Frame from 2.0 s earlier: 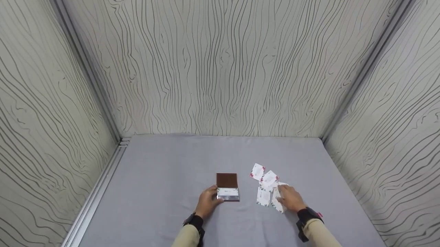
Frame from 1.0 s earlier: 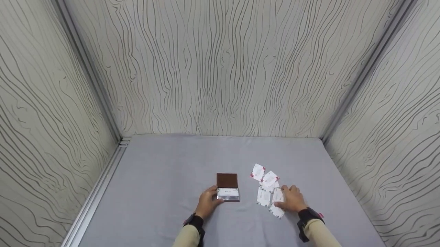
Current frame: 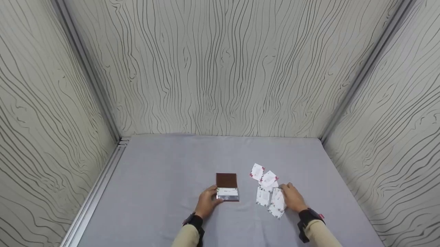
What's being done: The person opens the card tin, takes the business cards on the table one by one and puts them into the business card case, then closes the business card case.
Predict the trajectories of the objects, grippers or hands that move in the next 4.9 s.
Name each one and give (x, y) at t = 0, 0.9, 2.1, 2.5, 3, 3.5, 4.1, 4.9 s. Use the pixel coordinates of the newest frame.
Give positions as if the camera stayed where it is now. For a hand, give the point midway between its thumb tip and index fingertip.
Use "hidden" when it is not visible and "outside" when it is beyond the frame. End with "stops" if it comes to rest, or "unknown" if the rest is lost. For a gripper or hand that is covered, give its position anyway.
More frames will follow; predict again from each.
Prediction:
white floral business card: (277, 197) (274, 200) (251, 190) (247, 188) (241, 187) (234, 188) (229, 189) (228, 190)
right hand: (287, 196) (282, 196) (265, 191) (260, 188) (254, 188) (248, 188) (242, 189) (240, 191)

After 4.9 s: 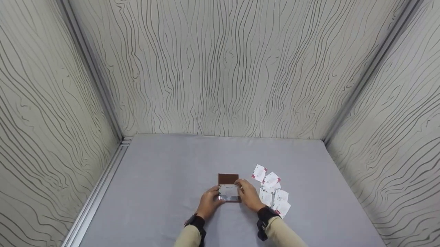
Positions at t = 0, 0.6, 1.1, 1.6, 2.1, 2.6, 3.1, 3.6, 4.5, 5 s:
right hand: (242, 192) (241, 195) (241, 196) (242, 195) (241, 197) (241, 198) (248, 198) (256, 200) (269, 203) (277, 208)

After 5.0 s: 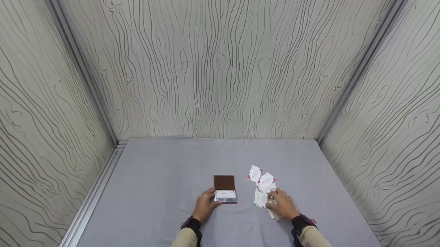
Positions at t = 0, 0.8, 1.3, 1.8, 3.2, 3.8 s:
white floral business card: (274, 213) (276, 211) (277, 213) (277, 211) (263, 205) (254, 196)
right hand: (272, 207) (279, 211) (280, 211) (281, 209) (272, 204) (266, 197)

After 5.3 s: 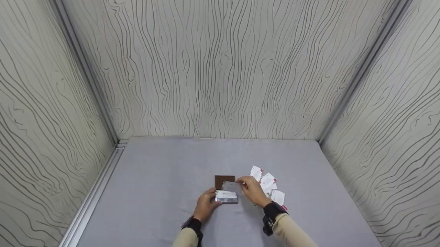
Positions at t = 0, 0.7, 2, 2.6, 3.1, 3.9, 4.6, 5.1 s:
white floral business card: (232, 187) (227, 191) (226, 193) stops
right hand: (244, 189) (239, 193) (237, 196) (235, 199) (236, 200) (236, 201) (235, 203) (241, 201)

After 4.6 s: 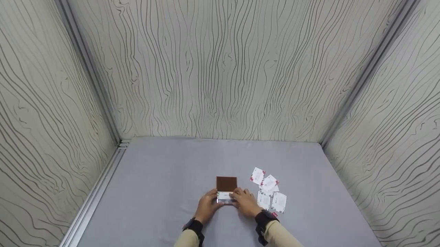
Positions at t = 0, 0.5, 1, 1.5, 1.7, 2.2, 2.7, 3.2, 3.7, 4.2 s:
right hand: (237, 205) (243, 202) (253, 205) (266, 206) (269, 207) (274, 208) (277, 209) (282, 209) stops

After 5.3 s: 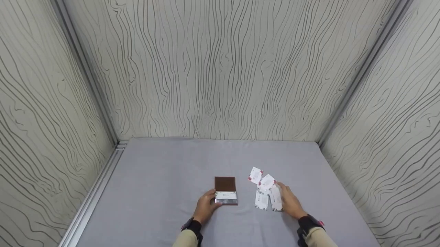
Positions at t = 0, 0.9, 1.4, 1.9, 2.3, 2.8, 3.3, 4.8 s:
white floral business card: (276, 198) (276, 195) (273, 195) (268, 195) (260, 194) (252, 188) (240, 189) (227, 194)
right hand: (285, 197) (286, 194) (283, 192) (278, 191) (274, 192) (265, 190) (254, 193) (240, 197)

